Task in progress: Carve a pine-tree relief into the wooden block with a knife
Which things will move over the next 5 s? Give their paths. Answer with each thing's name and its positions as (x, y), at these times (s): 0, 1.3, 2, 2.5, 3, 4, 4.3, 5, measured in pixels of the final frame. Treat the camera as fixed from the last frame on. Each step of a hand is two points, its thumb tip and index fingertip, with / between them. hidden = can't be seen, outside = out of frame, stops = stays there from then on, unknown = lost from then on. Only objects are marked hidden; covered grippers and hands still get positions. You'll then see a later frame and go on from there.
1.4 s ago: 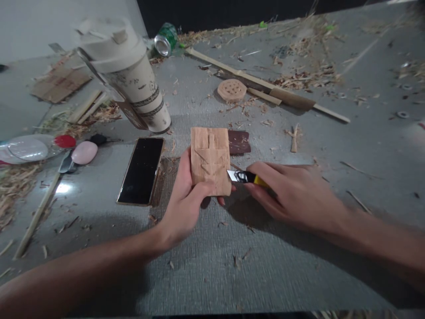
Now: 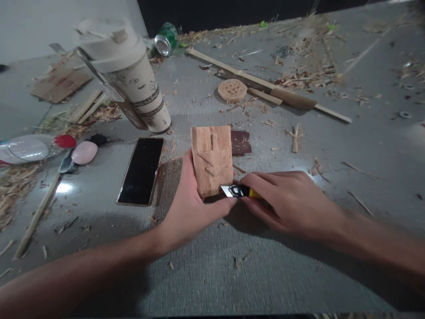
yellow and black utility knife: (254, 193) (250, 198) (250, 198) (252, 193) (257, 184) (256, 189) (252, 193) (260, 175)
left hand: (238, 198)/(213, 153) (240, 198)/(213, 152) (241, 198)/(213, 149) (238, 194)/(214, 149) (232, 183)/(213, 153) (220, 185)/(210, 151) unknown
right hand: (244, 194)/(245, 193) (244, 198)/(244, 197) (243, 197)/(241, 194) (246, 192)/(250, 195) (248, 187)/(254, 188) (244, 192)/(250, 191) (242, 194)/(245, 192) (249, 178)/(256, 178)

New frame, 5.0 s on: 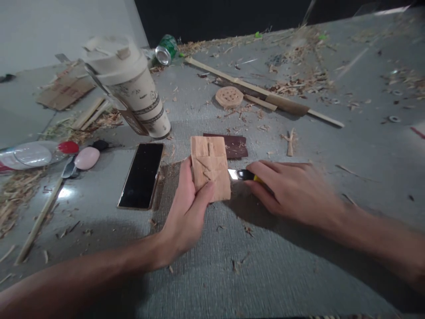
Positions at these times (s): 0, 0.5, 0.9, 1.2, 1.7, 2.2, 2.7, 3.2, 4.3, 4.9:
carved wooden block: (211, 168) (209, 169) (220, 181) (207, 166) (210, 172) (206, 168) (210, 172) (205, 168) (209, 169) (210, 173)
yellow and black utility knife: (257, 178) (251, 195) (279, 156) (268, 178) (262, 192) (266, 177) (258, 193) (270, 169) (261, 185) (257, 195)
left hand: (215, 178)/(209, 158) (211, 176)/(206, 158) (216, 188)/(214, 163) (208, 174)/(204, 155) (210, 183)/(208, 162) (209, 179)/(204, 156) (213, 181)/(208, 160) (206, 181)/(203, 162) (210, 185)/(206, 163) (211, 184)/(207, 162)
right hand: (246, 181)/(253, 182) (242, 197)/(246, 196) (263, 162)/(266, 163) (257, 181)/(258, 181) (247, 195)/(252, 191) (257, 179)/(260, 177) (247, 197)/(254, 197) (263, 169)/(268, 170) (252, 178)/(260, 179) (246, 199)/(253, 198)

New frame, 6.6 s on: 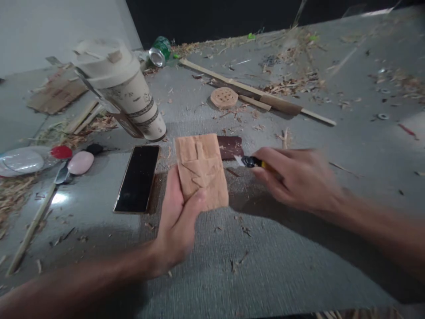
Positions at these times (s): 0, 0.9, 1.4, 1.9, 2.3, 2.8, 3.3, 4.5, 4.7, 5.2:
carved wooden block: (202, 172) (208, 173) (202, 169) (208, 172) (205, 174) (210, 173) (211, 174) (217, 174) stops
yellow and black utility knife: (265, 165) (268, 165) (250, 192) (269, 162) (253, 190) (265, 167) (258, 184) (259, 184) (259, 185) (259, 187)
left hand: (206, 188)/(201, 166) (210, 192)/(205, 168) (206, 180)/(202, 161) (208, 190)/(206, 169) (207, 187)/(205, 167) (210, 182)/(207, 165) (215, 186)/(211, 169) (217, 198)/(214, 170) stops
right hand: (255, 166)/(258, 166) (256, 164)/(261, 165) (239, 193)/(244, 193) (255, 161)/(261, 162) (242, 188)/(248, 186) (253, 172)/(255, 172) (245, 190)/(245, 185) (246, 191)/(245, 185) (245, 192)/(243, 184) (245, 195)/(244, 189)

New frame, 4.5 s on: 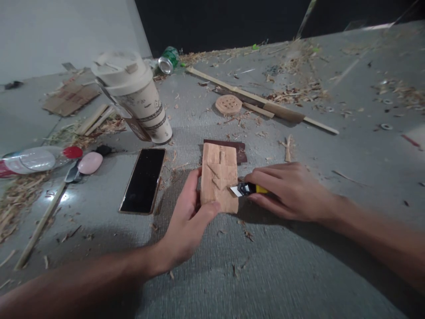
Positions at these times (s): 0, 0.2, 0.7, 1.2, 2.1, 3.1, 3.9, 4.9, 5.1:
carved wooden block: (220, 178) (220, 179) (220, 178) (219, 179) (210, 172) (202, 185) (191, 198) (182, 203) (184, 205)
yellow and black utility knife: (261, 189) (261, 190) (261, 192) (259, 194) (284, 153) (289, 156) stops
dark maroon sandpaper: (229, 144) (229, 144) (229, 144) (229, 144) (229, 144) (241, 167) (219, 201) (241, 192) (233, 185)
left hand: (220, 201)/(217, 175) (221, 201)/(218, 175) (221, 201)/(217, 178) (222, 201)/(218, 177) (209, 195)/(205, 171) (191, 194)/(192, 159) (175, 171)/(194, 188) (164, 180)/(190, 181) (162, 174)/(191, 176)
right hand: (248, 195)/(247, 189) (247, 196)/(245, 189) (247, 200)/(246, 193) (247, 202)/(245, 194) (258, 147)/(254, 140) (237, 171)/(234, 176) (230, 219)/(234, 213) (232, 186)/(234, 180) (226, 191)/(224, 189)

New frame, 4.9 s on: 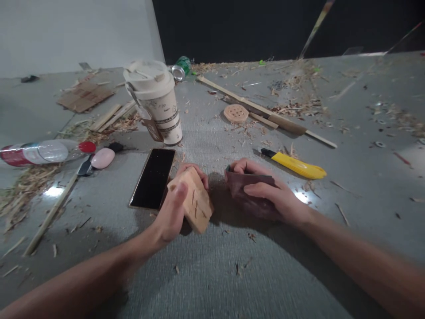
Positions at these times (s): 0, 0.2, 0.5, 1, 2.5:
carved wooden block: (195, 200) (196, 202) (201, 209) (199, 210) (198, 216)
dark maroon sandpaper: (251, 192) (245, 185) (219, 193) (219, 200) (216, 198)
left hand: (182, 177)/(201, 181) (181, 172)/(202, 177) (194, 175)/(208, 183) (197, 177)/(210, 190) (193, 182)/(212, 192)
right hand: (241, 187)/(241, 183) (234, 192)/(233, 190) (225, 205)/(205, 207) (216, 212)/(201, 207) (217, 214)/(202, 218)

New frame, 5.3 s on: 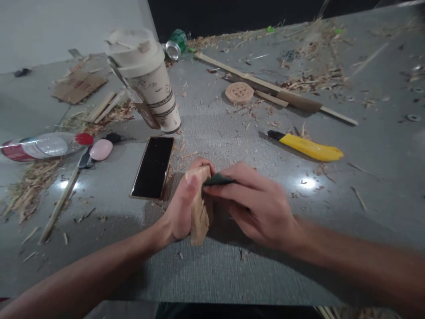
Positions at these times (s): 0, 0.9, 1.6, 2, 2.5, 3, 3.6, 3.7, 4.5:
carved wooden block: (201, 205) (198, 198) (197, 194) (187, 191) (190, 194) (187, 194) (190, 195) (190, 196) (195, 198)
dark maroon sandpaper: (220, 181) (256, 177) (224, 179) (213, 190) (213, 188) (210, 191) (209, 191) (209, 190) (218, 184)
left hand: (192, 171)/(213, 178) (186, 162)/(209, 167) (182, 157)/(203, 162) (176, 150)/(196, 159) (179, 155)/(201, 160) (175, 153)/(196, 162) (179, 156)/(199, 163) (180, 156)/(200, 163) (185, 158)/(202, 163)
right hand: (221, 198)/(203, 198) (261, 173)/(236, 169) (220, 193)/(215, 196) (202, 224)/(196, 201) (200, 224)/(202, 197) (197, 230)/(199, 208) (201, 215)/(201, 202) (205, 211)/(203, 202) (216, 199)/(201, 202)

